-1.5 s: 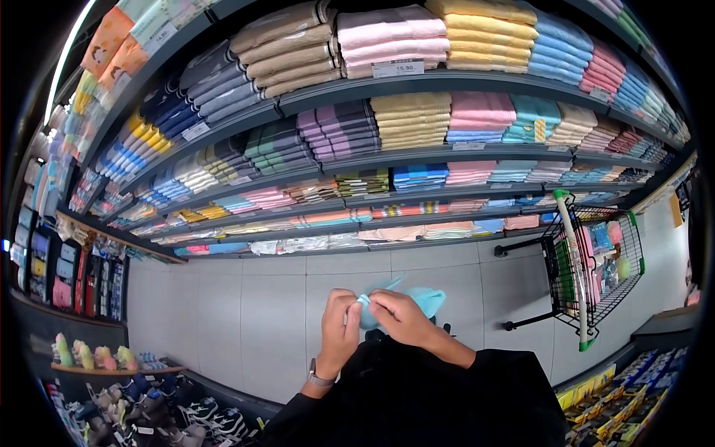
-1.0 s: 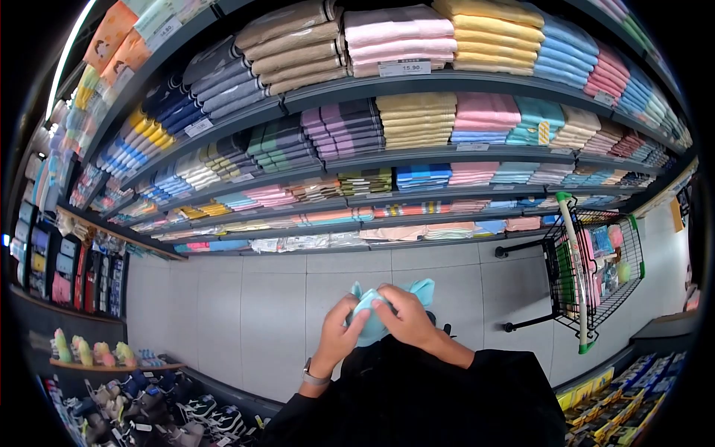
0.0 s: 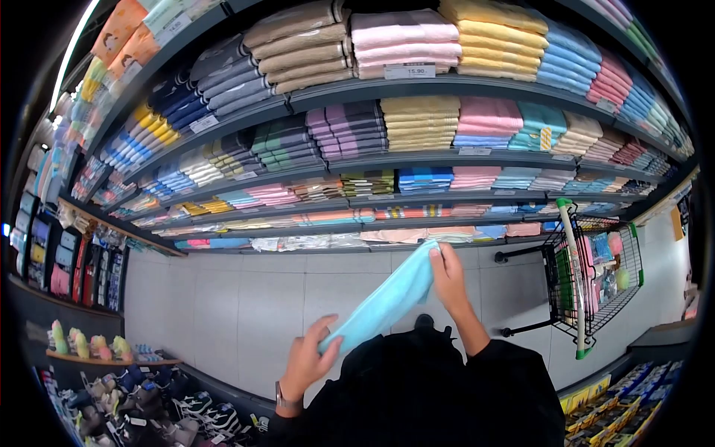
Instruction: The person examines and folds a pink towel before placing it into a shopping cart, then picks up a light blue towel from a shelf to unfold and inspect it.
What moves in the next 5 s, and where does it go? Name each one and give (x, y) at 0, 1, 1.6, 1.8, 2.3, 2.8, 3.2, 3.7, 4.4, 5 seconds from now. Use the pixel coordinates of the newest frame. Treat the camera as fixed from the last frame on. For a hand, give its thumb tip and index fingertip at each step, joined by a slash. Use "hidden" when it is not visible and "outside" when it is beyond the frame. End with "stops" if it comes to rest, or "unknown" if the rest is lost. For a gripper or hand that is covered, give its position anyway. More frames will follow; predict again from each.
light blue towel: (387, 301) (371, 326) (360, 323) (360, 320) (361, 311) (358, 310) (355, 308) (348, 308) (360, 316) (361, 317)
left hand: (334, 336)/(328, 318) (354, 316)/(352, 309) (330, 325)/(329, 320) (323, 322)/(323, 317) (311, 311)/(312, 308) (300, 306)/(301, 304) (300, 301)/(302, 299) (297, 298)/(299, 296) (320, 312)/(318, 306) (320, 313)/(319, 307)
right hand: (434, 251)/(430, 250) (379, 314)/(375, 303) (402, 301)/(395, 289) (406, 300)/(400, 287) (422, 285)/(420, 276) (420, 290)/(414, 288) (422, 292)/(414, 296) (413, 306)/(407, 305) (424, 291)/(425, 286) (431, 292)/(424, 286)

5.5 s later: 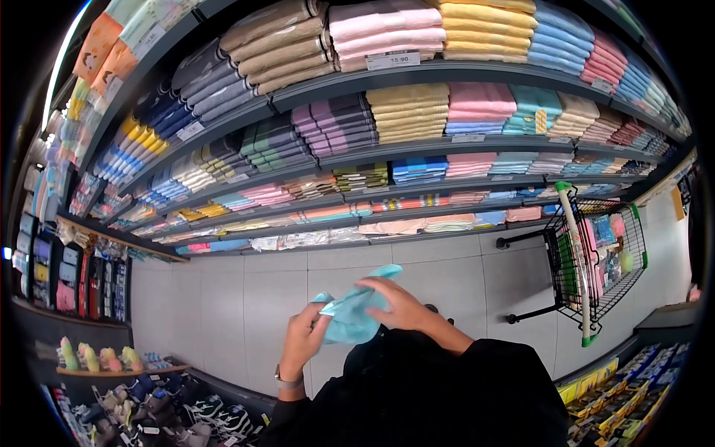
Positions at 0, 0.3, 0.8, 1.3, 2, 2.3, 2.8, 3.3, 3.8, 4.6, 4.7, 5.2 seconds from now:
light blue towel: (353, 314) (357, 318) (358, 329) (355, 316) (320, 334) (364, 322) (370, 339) (373, 330) (362, 327) (357, 308) (351, 311) (350, 311)
left hand: (329, 315)/(327, 309) (338, 321)/(337, 313) (342, 320)/(342, 309) (336, 318)/(329, 300) (331, 343)/(329, 325) (335, 360)/(336, 341) (335, 364)/(339, 347) (331, 360)/(334, 346) (328, 350)/(330, 336) (283, 312)/(282, 302) (280, 312)/(279, 302) (287, 325)/(292, 313)
right hand: (369, 312)/(360, 284) (349, 327)/(338, 301) (349, 323)/(340, 304) (363, 299)/(357, 288) (376, 277)/(366, 278) (371, 279)/(362, 274) (377, 309)/(377, 321) (399, 292)/(388, 293) (395, 304)/(389, 303) (387, 354)/(362, 354) (386, 358)/(360, 358) (408, 294)/(397, 285)

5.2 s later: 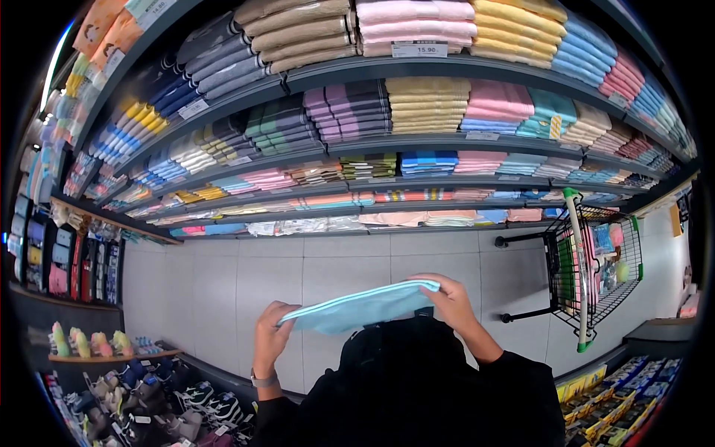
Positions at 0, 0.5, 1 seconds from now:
right hand: (422, 294)/(411, 283) (416, 333)/(395, 328) (433, 295)/(422, 289)

